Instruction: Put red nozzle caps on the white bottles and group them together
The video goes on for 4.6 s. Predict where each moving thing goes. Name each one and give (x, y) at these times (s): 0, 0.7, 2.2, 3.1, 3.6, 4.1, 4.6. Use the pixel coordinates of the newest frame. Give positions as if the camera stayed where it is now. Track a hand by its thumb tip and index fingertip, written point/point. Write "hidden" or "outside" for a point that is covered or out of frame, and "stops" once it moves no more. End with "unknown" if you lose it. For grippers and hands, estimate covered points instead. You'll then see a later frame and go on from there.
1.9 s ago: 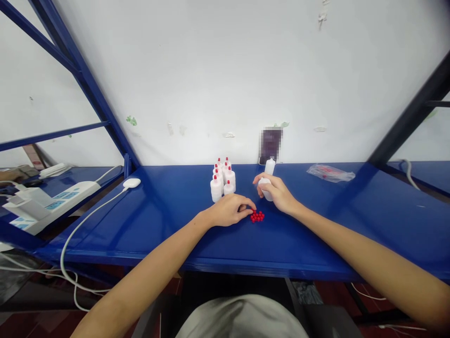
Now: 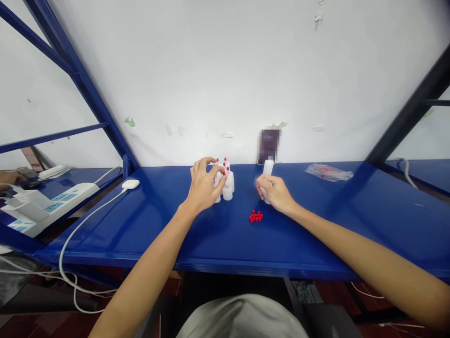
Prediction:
white plastic bottle: (266, 192) (265, 193) (269, 192) (261, 199) (260, 199) (262, 190) (262, 189)
left hand: (225, 176)/(224, 173) (222, 181)/(214, 163) (251, 211)/(257, 210) (250, 205)/(255, 201) (251, 204)/(254, 202) (224, 175)/(223, 174) (228, 177)/(225, 173)
right hand: (256, 179)/(260, 190) (259, 179)/(256, 190) (265, 179)/(261, 191) (248, 199)/(259, 204) (248, 197)/(255, 206) (257, 181)/(257, 191) (255, 179)/(257, 190)

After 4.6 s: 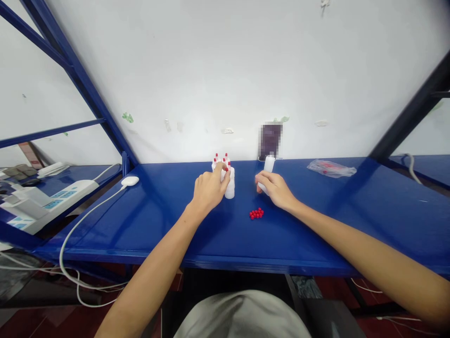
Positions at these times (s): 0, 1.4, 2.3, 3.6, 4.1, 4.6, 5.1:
white plastic bottle: (263, 186) (263, 187) hidden (268, 195) (271, 198) (270, 201) hidden
left hand: (228, 174)/(225, 170) (252, 207)/(260, 207) (248, 200)/(250, 199) (222, 203)/(211, 207) (235, 192)/(229, 202) (251, 203)/(258, 193) (252, 204)/(252, 203)
right hand: (256, 175)/(258, 187) (257, 177)/(257, 188) (255, 183)/(259, 193) (261, 201)/(261, 205) (260, 209)/(258, 210) (252, 197)/(254, 199) (251, 202)/(251, 206)

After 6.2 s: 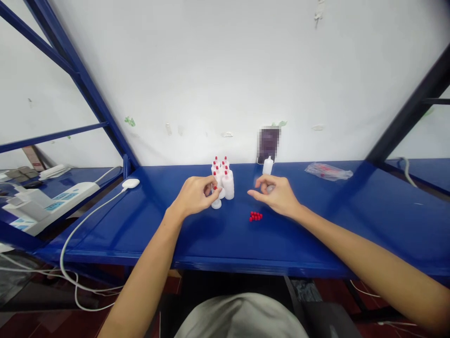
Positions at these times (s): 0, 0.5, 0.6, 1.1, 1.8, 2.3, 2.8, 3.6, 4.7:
white plastic bottle: (268, 167) (268, 167) (268, 167) (268, 167) (268, 167) (268, 167) (268, 166) (269, 172) (257, 195)
left hand: (220, 190)/(216, 193) (221, 193)/(213, 196) (227, 194)/(222, 196) (252, 214)/(255, 213) (254, 206)/(256, 203) (223, 186)/(222, 186) (217, 192)/(217, 194) (251, 214)/(259, 211) (250, 200)/(253, 197)
right hand: (250, 191)/(258, 189) (262, 186)/(255, 184) (261, 187)/(253, 185) (258, 195)/(250, 192) (253, 202)/(251, 199) (263, 179)/(262, 172) (269, 147)/(272, 140) (266, 161)/(265, 161) (248, 196)/(251, 205)

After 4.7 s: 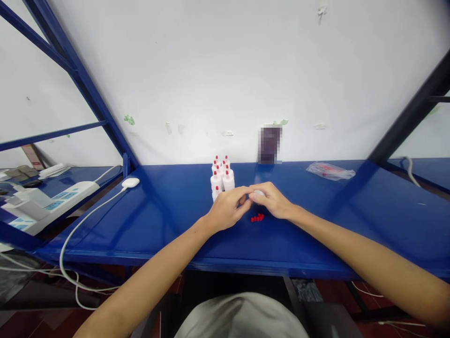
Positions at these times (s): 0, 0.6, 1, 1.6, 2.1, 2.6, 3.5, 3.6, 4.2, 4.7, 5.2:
white plastic bottle: (258, 195) (262, 193) (266, 187) (264, 195) (256, 196) (257, 199) hidden hidden hidden hidden hidden
left hand: (251, 200)/(253, 196) (228, 183)/(225, 182) (220, 185)/(215, 187) (254, 224)/(251, 220) (244, 195)/(245, 194) (247, 199)/(251, 196) (216, 174)/(212, 177) (218, 178)/(214, 180) (239, 202)/(241, 198) (250, 204)/(251, 201) (248, 200)/(252, 195)
right hand: (249, 196)/(252, 204) (255, 180)/(257, 196) (251, 188)/(259, 191) (255, 187)/(255, 188) (244, 200)/(247, 200) (248, 193)/(253, 205) (254, 187)/(252, 193) (252, 188)/(252, 194) (252, 183)/(252, 188) (253, 184)/(255, 197) (249, 194)/(252, 204)

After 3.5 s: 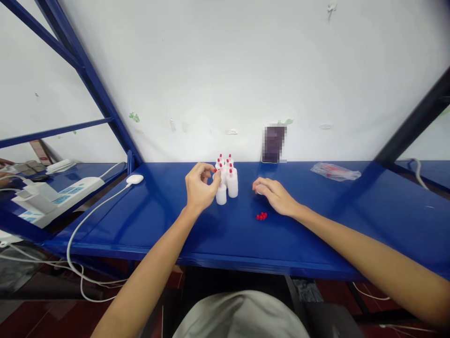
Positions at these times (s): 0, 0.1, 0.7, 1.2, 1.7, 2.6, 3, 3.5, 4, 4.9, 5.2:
white plastic bottle: hidden hidden hidden hidden hidden hidden (272, 184) (267, 186) (259, 192) stops
white plastic bottle: hidden hidden hidden hidden hidden (247, 200) (241, 199) (235, 198) hidden hidden hidden
left hand: (219, 173)/(216, 175) (221, 176)/(217, 178) (242, 201)/(244, 196) (252, 203)/(253, 200) (251, 199)/(254, 194) (245, 200)/(243, 197) (248, 204)/(248, 195) (260, 213)/(263, 213) (253, 200)/(258, 196) (256, 198)/(258, 195) (257, 198)/(258, 196)
right hand: (257, 186)/(255, 192) (255, 187)/(255, 193) (255, 182)/(255, 187) (256, 183)/(258, 196) (252, 193)/(254, 203) (252, 188)/(250, 192) (255, 186)/(260, 185) (263, 177)/(260, 187) (252, 194)/(253, 191) (255, 192)/(253, 193) (255, 191)/(251, 195)

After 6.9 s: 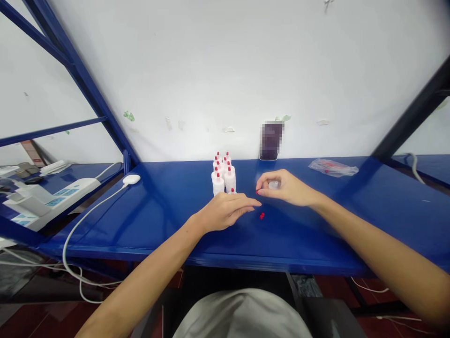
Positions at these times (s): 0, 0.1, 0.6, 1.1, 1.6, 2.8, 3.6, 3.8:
white plastic bottle: (274, 186) (271, 189) (266, 195) hidden hidden (250, 188) (258, 187) (256, 190)
left hand: (250, 210)/(260, 206) (248, 208)/(259, 203) (249, 202)/(251, 197) (250, 204)/(248, 205) (251, 205)/(249, 205) (244, 190)/(243, 187) (254, 213)/(258, 205) (263, 221)/(259, 212)
right hand: (257, 195)/(258, 194) (255, 199)/(256, 198) (249, 208)/(252, 200) (245, 205)/(250, 207) (247, 206)/(254, 208) (254, 186)/(249, 186) (252, 190)/(246, 183) (250, 189)/(245, 188)

